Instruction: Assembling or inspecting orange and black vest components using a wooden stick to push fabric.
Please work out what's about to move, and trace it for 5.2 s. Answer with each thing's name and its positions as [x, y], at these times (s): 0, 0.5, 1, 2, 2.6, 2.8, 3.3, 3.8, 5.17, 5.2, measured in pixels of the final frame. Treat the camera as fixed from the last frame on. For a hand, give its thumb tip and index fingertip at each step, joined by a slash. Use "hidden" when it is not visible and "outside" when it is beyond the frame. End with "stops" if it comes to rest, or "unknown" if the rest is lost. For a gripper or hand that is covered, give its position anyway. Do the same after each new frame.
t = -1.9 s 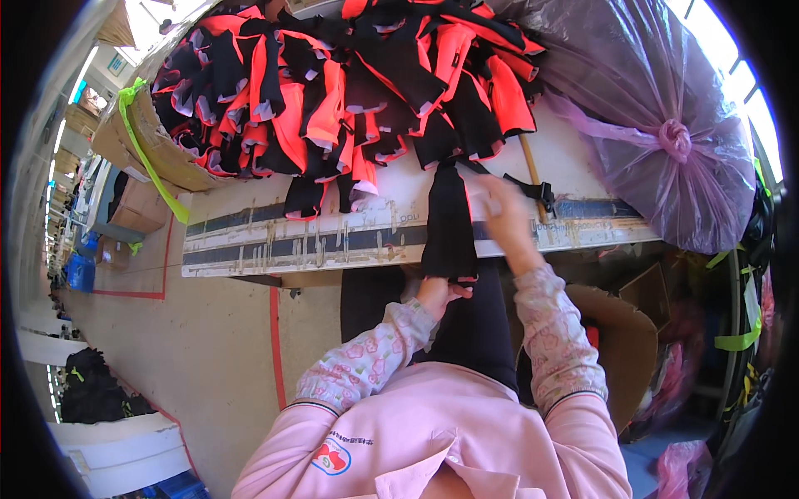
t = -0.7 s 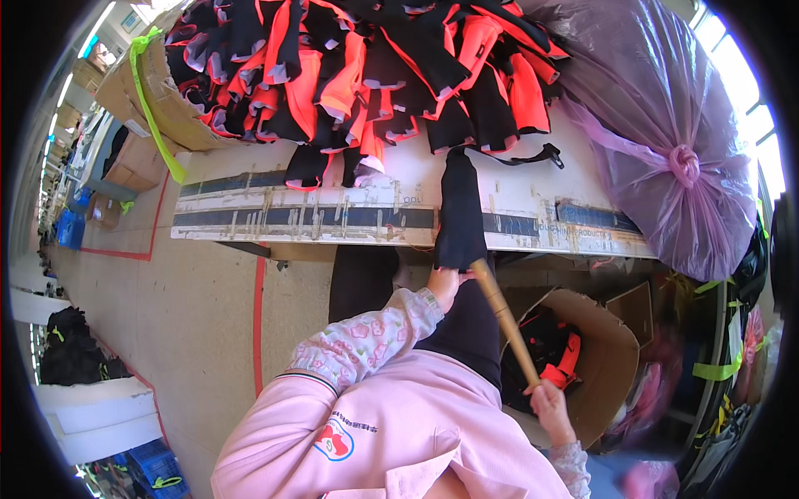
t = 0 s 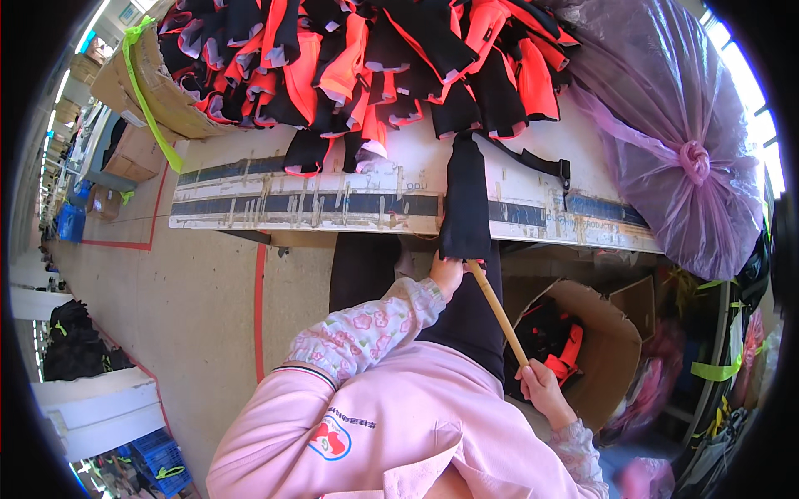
wooden stick: [497, 312] [481, 273] [498, 294] [555, 237] [560, 178] stops
black and orange fabric sleeve with buckle strap: [466, 202] [462, 207] [468, 200] [382, 155] [437, 187] [438, 189] [444, 189] [456, 175] [475, 194] [475, 193]
gray foam pad: hidden hidden hidden hidden hidden hidden hidden [459, 318] [454, 258] [453, 257]
left hand: [464, 247]/[476, 246] [469, 259]/[474, 259] [472, 246]/[485, 254] [416, 206]/[431, 212] [443, 238]/[453, 245] [443, 240]/[454, 247] [444, 238]/[458, 248] [459, 229]/[472, 231] [474, 247]/[478, 238] [472, 247]/[475, 238]
right hand: [527, 367]/[522, 380] [488, 284]/[485, 302] [505, 336]/[495, 353] [563, 304]/[562, 307] [616, 161]/[614, 162] [612, 182]/[609, 184] [644, 150]/[648, 143] [474, 265]/[486, 232] [471, 257]/[469, 246] [470, 259]/[468, 249]

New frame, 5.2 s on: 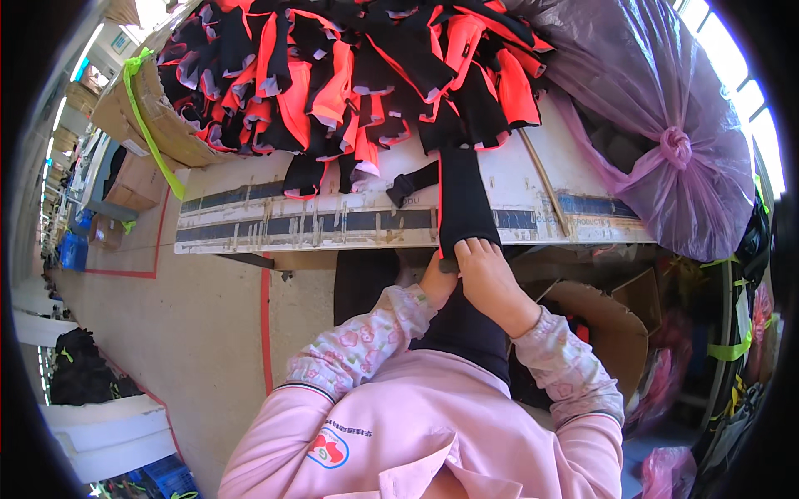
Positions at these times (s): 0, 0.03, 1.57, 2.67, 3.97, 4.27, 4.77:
black and orange fabric sleeve with buckle strap: [464, 202] [464, 202] [465, 202] [450, 193] [567, 256] [660, 372] hidden
left hand: [468, 253]/[471, 244] [466, 253]/[468, 244] [465, 256]/[468, 269] [442, 245]/[450, 247] [481, 244]/[495, 268] [450, 104]/[407, 96] [435, 102]/[402, 95]
right hand: [465, 262]/[463, 252] [464, 264]/[462, 254] [445, 261]/[459, 276] [468, 259]/[453, 235] [617, 294]/[617, 277] [691, 385]/[696, 370] [540, 224]/[540, 200]

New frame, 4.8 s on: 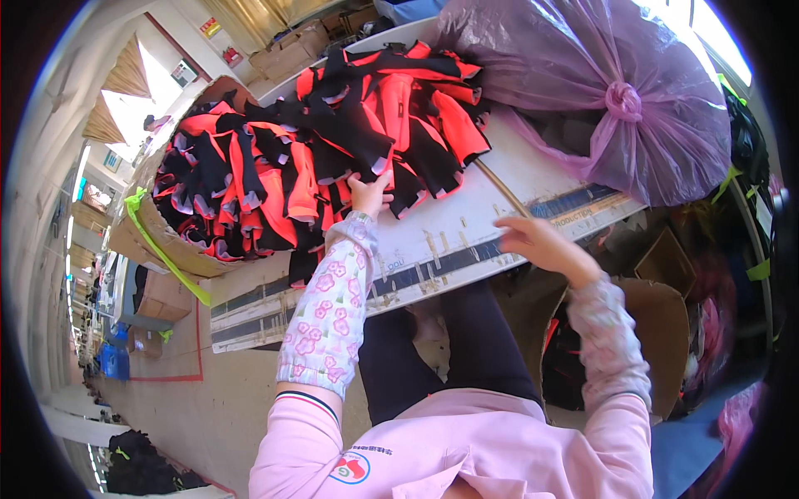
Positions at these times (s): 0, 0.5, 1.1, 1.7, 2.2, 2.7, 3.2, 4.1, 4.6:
wooden stick: [502, 188] [502, 188] [502, 188] [502, 188] [502, 188] [502, 188] [502, 188] [508, 345] [462, 312]
black and orange fabric sleeve with buckle strap: [352, 135] [419, 227] [424, 268] [423, 267] [425, 261] [436, 263] stops
left hand: [388, 173]/[361, 175] [426, 272]/[426, 256] [443, 311]/[452, 308] [436, 303]/[448, 296] [440, 296]/[443, 287] [448, 304]/[456, 293] [448, 294]/[462, 290] [456, 296]/[470, 295] [460, 298]/[471, 294]
right hand: [507, 249]/[501, 227] [450, 251]/[437, 206] [465, 301]/[446, 278] [459, 305]/[445, 278] [453, 299]/[445, 269] [418, 280]/[422, 239] [523, 213]/[521, 199] [552, 381]/[550, 397] [470, 317]/[472, 333]

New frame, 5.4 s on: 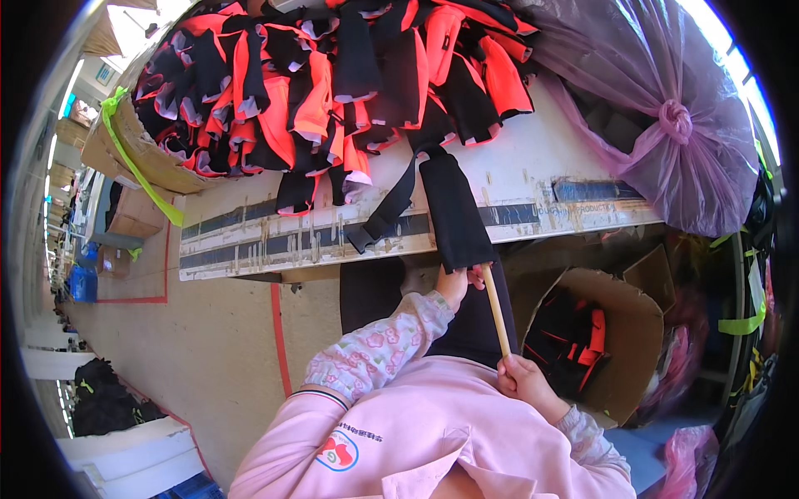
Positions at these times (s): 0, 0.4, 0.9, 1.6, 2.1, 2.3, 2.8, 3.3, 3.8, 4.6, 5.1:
wooden stick: [496, 309] [473, 275] [555, 229] [549, 172] stops
black and orange fabric sleeve with buckle strap: [454, 212] [461, 212] [429, 192] [454, 217] [475, 198] [478, 199] [468, 190] [493, 210] [473, 210] [467, 211] [465, 206]
gray foam pad: hidden hidden hidden hidden [557, 278] [574, 270] [512, 267] [539, 249] hidden hidden hidden
left hand: [467, 251]/[481, 262] [467, 256]/[476, 262] [441, 234]/[459, 238] [457, 264]/[468, 276] [483, 240]/[493, 240] [506, 251]/[511, 249] [485, 224]/[500, 217] [489, 250]/[497, 240] [483, 257]/[487, 251] [471, 261]/[474, 257] [466, 255]/[473, 261]
right hand: [509, 357]/[504, 373] [471, 282]/[464, 299] [581, 297]/[583, 301] [631, 122]/[631, 118] [535, 294]/[527, 275] [520, 269]/[522, 259] [539, 347]/[510, 269] [504, 271]/[497, 252] [483, 271]/[481, 264] [453, 271]/[462, 274] [458, 269]/[468, 271]

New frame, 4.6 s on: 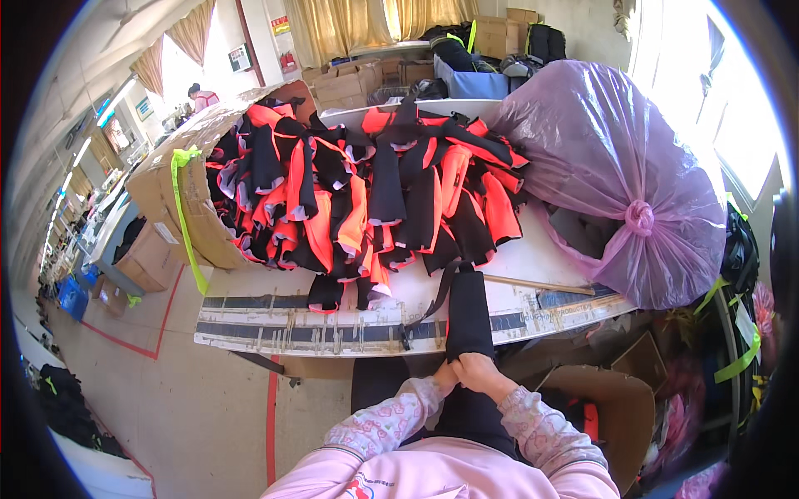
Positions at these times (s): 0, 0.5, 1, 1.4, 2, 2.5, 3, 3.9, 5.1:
black and orange fabric sleeve with buckle strap: [468, 317] [467, 313] [460, 315] [457, 316] [461, 312] [462, 307] [449, 317] [606, 443] hidden
black and orange fabric sleeve: [422, 210] [422, 210] [422, 210] [422, 210] [422, 210] [422, 210] [422, 210] [418, 206] [468, 309]
orange fabric sleeve with black edge: [501, 210] [501, 210] [501, 210] [501, 210] [501, 210] [501, 210] [501, 210] [501, 210] [522, 278]
orange fabric sleeve with black label: [454, 177] [454, 177] [454, 177] [454, 177] [454, 177] [454, 177] [454, 177] [454, 177] [492, 230]
left hand: [470, 358]/[473, 355] [466, 353]/[472, 358] [466, 351]/[471, 355] [469, 358]/[471, 358] [461, 345]/[463, 341] [457, 342]/[466, 353] [458, 360]/[459, 366] [398, 242]/[387, 223] [437, 343]/[443, 334]
right hand: [455, 365]/[462, 368] [459, 363]/[467, 366] [474, 356]/[464, 335] [472, 363]/[463, 341] [473, 359]/[462, 340] [467, 360]/[462, 340] [425, 303]/[439, 273] [630, 452]/[639, 438] [477, 358]/[475, 328]

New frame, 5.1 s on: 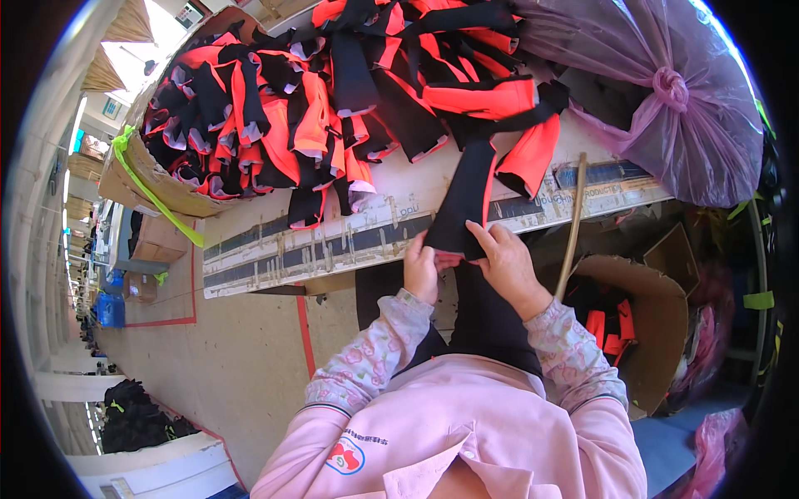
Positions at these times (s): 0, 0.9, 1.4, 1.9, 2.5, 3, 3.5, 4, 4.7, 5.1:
wooden stick: [574, 225] [578, 166] [594, 160] stops
black and orange fabric sleeve: [464, 200] [418, 199] [457, 201] [468, 208] [481, 211] [483, 209] [441, 212] [456, 205] [456, 225] [464, 206]
orange fabric sleeve with black edge: [529, 155] [516, 148] [525, 148] [530, 150] [530, 150] [530, 150] [530, 150] [555, 142] [559, 128] [559, 128]
left hand: [437, 244]/[443, 231] [388, 239]/[389, 227] [429, 243]/[432, 236] [457, 252]/[471, 253] [467, 242]/[488, 244] [479, 249]/[488, 247] [449, 249]/[451, 242] [459, 254]/[473, 255] [457, 273]/[463, 269] [470, 249]/[478, 243]
right hand: [484, 259]/[476, 223] [535, 206]/[532, 196] [560, 211]/[560, 190] [479, 261]/[479, 223] [500, 260]/[500, 227] [499, 261]/[498, 228] [476, 255]/[460, 229] [514, 187]/[520, 161] [503, 106]/[516, 85] [457, 232]/[464, 190]

